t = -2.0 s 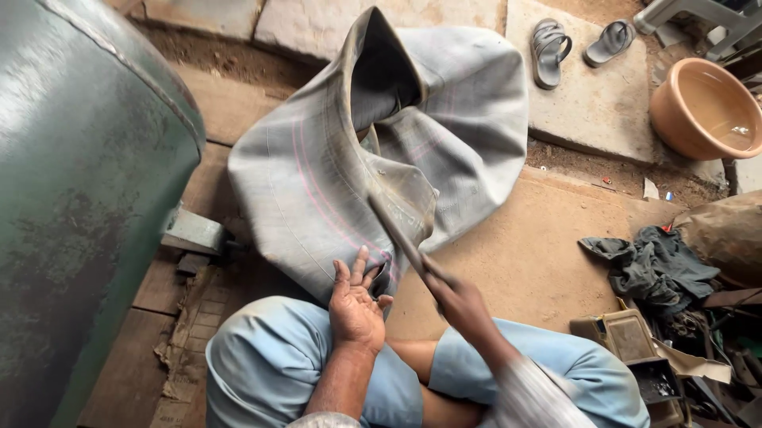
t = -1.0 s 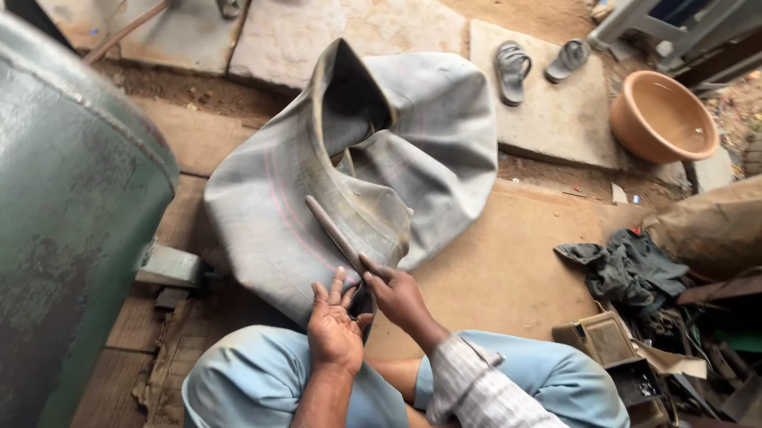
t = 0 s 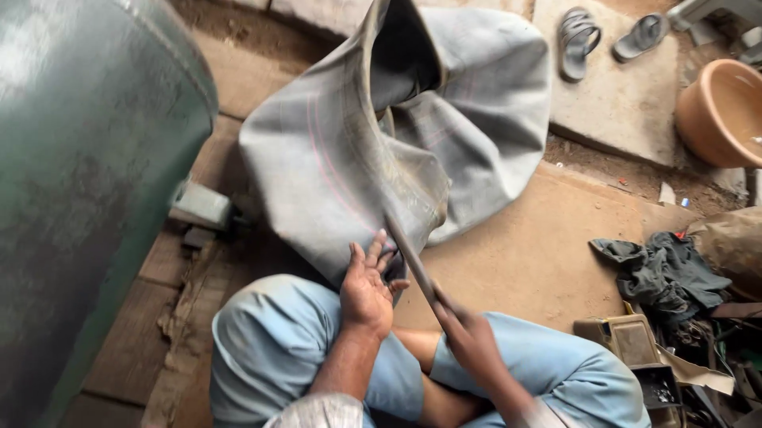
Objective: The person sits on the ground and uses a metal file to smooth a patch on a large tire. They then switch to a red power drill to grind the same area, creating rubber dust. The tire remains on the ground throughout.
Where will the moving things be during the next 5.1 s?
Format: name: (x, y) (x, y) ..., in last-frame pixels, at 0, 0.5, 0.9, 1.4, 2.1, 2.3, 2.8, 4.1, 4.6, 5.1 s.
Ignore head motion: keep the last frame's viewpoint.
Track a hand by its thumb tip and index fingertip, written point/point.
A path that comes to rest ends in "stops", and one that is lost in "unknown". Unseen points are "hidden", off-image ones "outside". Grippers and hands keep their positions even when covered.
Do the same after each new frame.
large grey rubber inner tube: (383, 143) (387, 147) (389, 151) (386, 151) (400, 142) (400, 142) (400, 142) (402, 147) (398, 146) (394, 154)
long metal file: (416, 266) (434, 287) (418, 225) (394, 204) (434, 238) (430, 238) (431, 237) (420, 272) (427, 268) (426, 269)
left hand: (350, 249)/(384, 234) (352, 247)/(389, 235) (353, 246)/(385, 235) (362, 252)/(383, 238) (375, 220)/(349, 197) (362, 211)/(345, 196) (358, 208)/(342, 195) (391, 256)/(379, 261) (398, 258)/(393, 242) (415, 255)/(418, 243)
right hand: (439, 309)/(438, 291) (462, 326)/(455, 308) (439, 258)/(436, 243) (415, 238)/(413, 221) (454, 272)/(450, 285) (442, 276)/(443, 284) (442, 277)/(445, 283) (433, 308)/(423, 307) (440, 305)/(430, 308) (439, 304)/(430, 304)

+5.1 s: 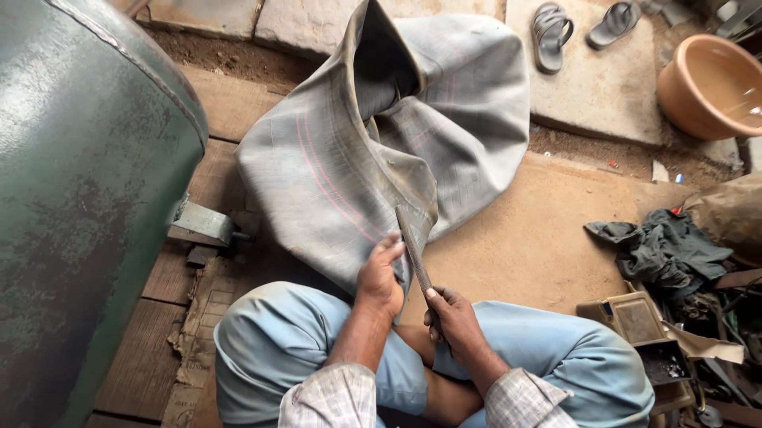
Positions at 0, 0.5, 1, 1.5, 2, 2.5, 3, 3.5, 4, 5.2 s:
long metal file: (416, 259) (431, 286) (425, 260) (419, 234) (409, 212) (402, 206) (399, 213) (402, 233) (414, 264) (406, 241)
left hand: (402, 246)/(404, 234) (382, 243)/(387, 234) (368, 241)/(387, 242) (364, 242)/(387, 240) (362, 242)/(388, 244) (362, 240)/(390, 241) (363, 239)/(390, 242) (361, 241)/(386, 246) (365, 241)/(390, 245) (367, 244)/(393, 243)
right hand: (430, 291)/(422, 293) (451, 326)/(446, 305) (448, 297)/(444, 281) (436, 268)/(433, 251) (423, 244)/(423, 227) (414, 241)/(413, 223) (412, 247)/(411, 230) (416, 273)/(413, 262) (427, 301)/(427, 281) (422, 274)/(415, 266)

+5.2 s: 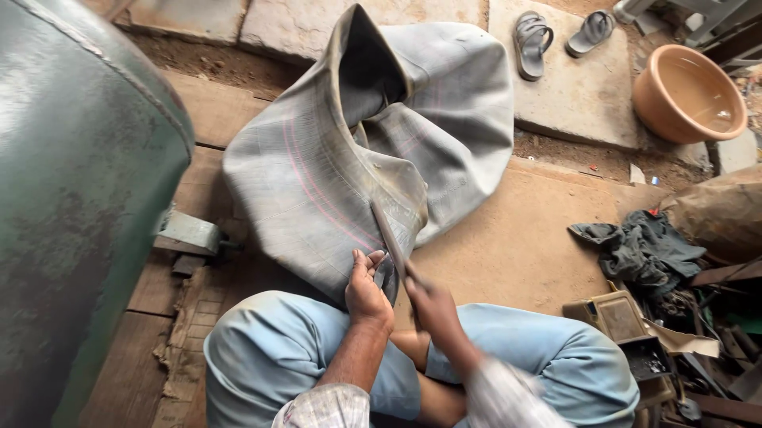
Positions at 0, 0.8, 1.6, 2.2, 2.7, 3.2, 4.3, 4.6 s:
large grey rubber inner tube: (362, 152) (365, 168) (360, 154) (360, 154) (360, 154) (360, 154) (360, 151) (361, 158)
long metal file: (393, 250) (391, 229) (411, 223) (408, 228) (407, 230) (404, 233) (388, 240) (399, 253)
left hand: (354, 253)/(380, 252) (376, 259)/(388, 259) (291, 218)/(276, 214) (304, 222)/(274, 206) (275, 231)/(266, 243) (342, 297)/(335, 283) (363, 281)/(361, 267) (342, 251)/(355, 246)
right hand: (410, 283)/(403, 275) (408, 254)/(413, 240) (424, 263)/(426, 263) (420, 261)/(425, 260) (423, 263)/(428, 257) (422, 267)/(426, 259) (409, 273)/(410, 264) (421, 287)/(414, 286)

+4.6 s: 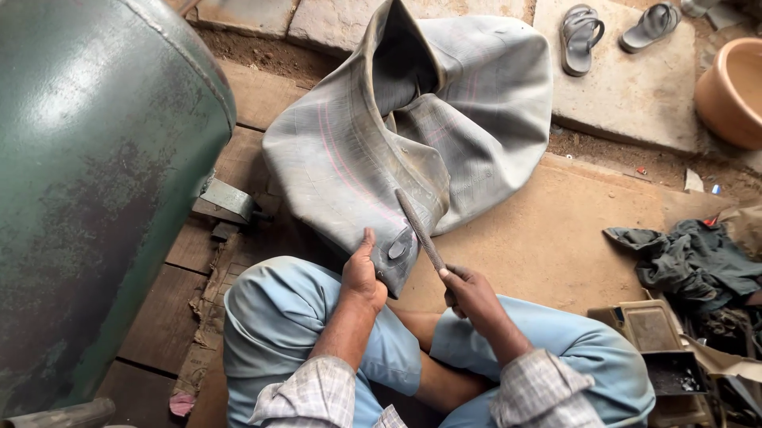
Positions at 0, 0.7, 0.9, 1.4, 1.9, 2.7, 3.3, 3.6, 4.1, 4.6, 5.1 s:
long metal file: (424, 239) (432, 234) (433, 235) (428, 238) (433, 235) (422, 254) (410, 213) (400, 223) (416, 246) (424, 260) (424, 261)
left hand: (367, 228)/(382, 227) (388, 265)/(383, 264) (406, 294)/(378, 261) (410, 261)/(384, 252) (407, 249)/(400, 235) (351, 228)/(390, 234) (344, 225)/(395, 225) (341, 226)/(402, 223) (347, 226)/(403, 229) stops
right hand: (442, 272)/(436, 273) (445, 274)/(438, 273) (444, 273)/(437, 272) (442, 275)/(433, 272) (446, 272)/(436, 269) (449, 288)/(443, 270) (428, 244)/(425, 227) (423, 255)/(419, 243) (440, 280)/(434, 270) (449, 291)/(442, 277) (452, 293)/(445, 278)

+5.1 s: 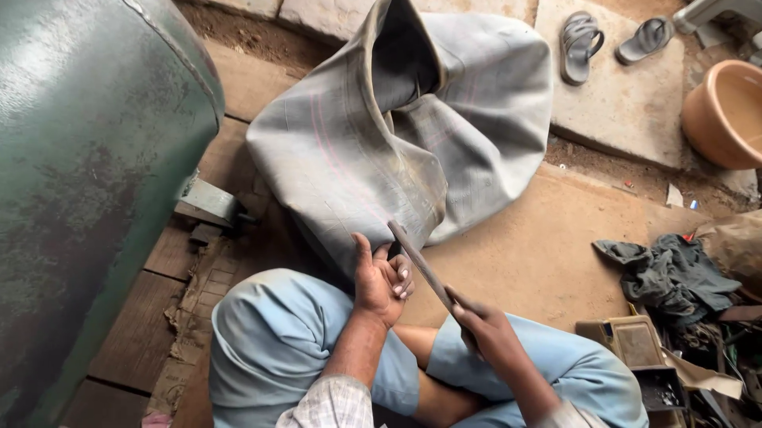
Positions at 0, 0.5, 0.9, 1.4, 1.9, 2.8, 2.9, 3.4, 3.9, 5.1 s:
large grey rubber inner tube: (392, 143) (395, 145) (398, 145) (403, 144) (404, 145) (405, 146) (402, 144) (409, 148) (409, 152) (394, 159)
long metal file: (425, 272) (425, 252) (397, 205) (392, 217) (401, 234) (442, 234) (471, 242) (459, 242) (464, 242) (458, 237)
left hand: (350, 236)/(402, 233) (350, 236)/(405, 235) (349, 238)/(405, 239) (353, 238)/(402, 241) (355, 239)/(404, 241) (372, 243)/(407, 238) (414, 253)/(411, 245) (395, 279)/(347, 254) (385, 253)/(391, 244) (380, 271)/(377, 266)
right hand: (456, 308)/(446, 290) (451, 287)/(442, 271) (415, 233)/(413, 216) (412, 244)/(410, 230) (422, 265)/(417, 250) (466, 270)/(462, 263) (484, 277)/(478, 280) (483, 267)/(488, 260) (492, 269)/(488, 262) outside

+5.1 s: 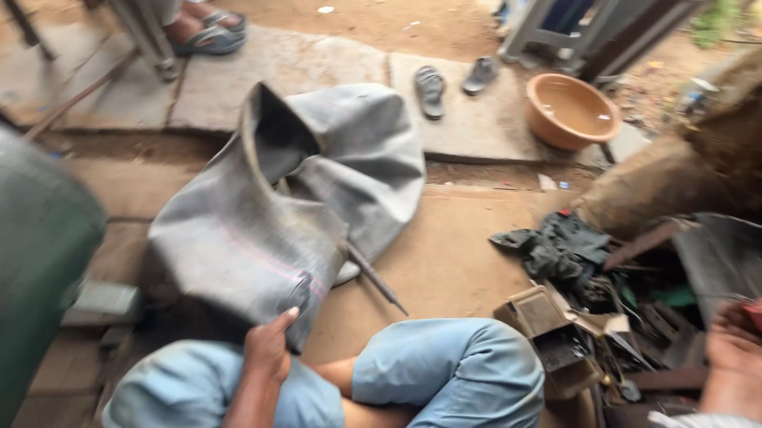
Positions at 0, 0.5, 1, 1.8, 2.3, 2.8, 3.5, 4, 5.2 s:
large grey rubber inner tube: (286, 208) (286, 204) (286, 200) (284, 190) stops
red power drill: (751, 314) (672, 305) (571, 294) (397, 306) (397, 305) (392, 305) (392, 307) (397, 307) (400, 311)
left hand: (294, 312)/(294, 308) (279, 283)/(289, 277) (248, 286)/(280, 266) (236, 282)/(280, 262) (233, 282)/(276, 267) stops

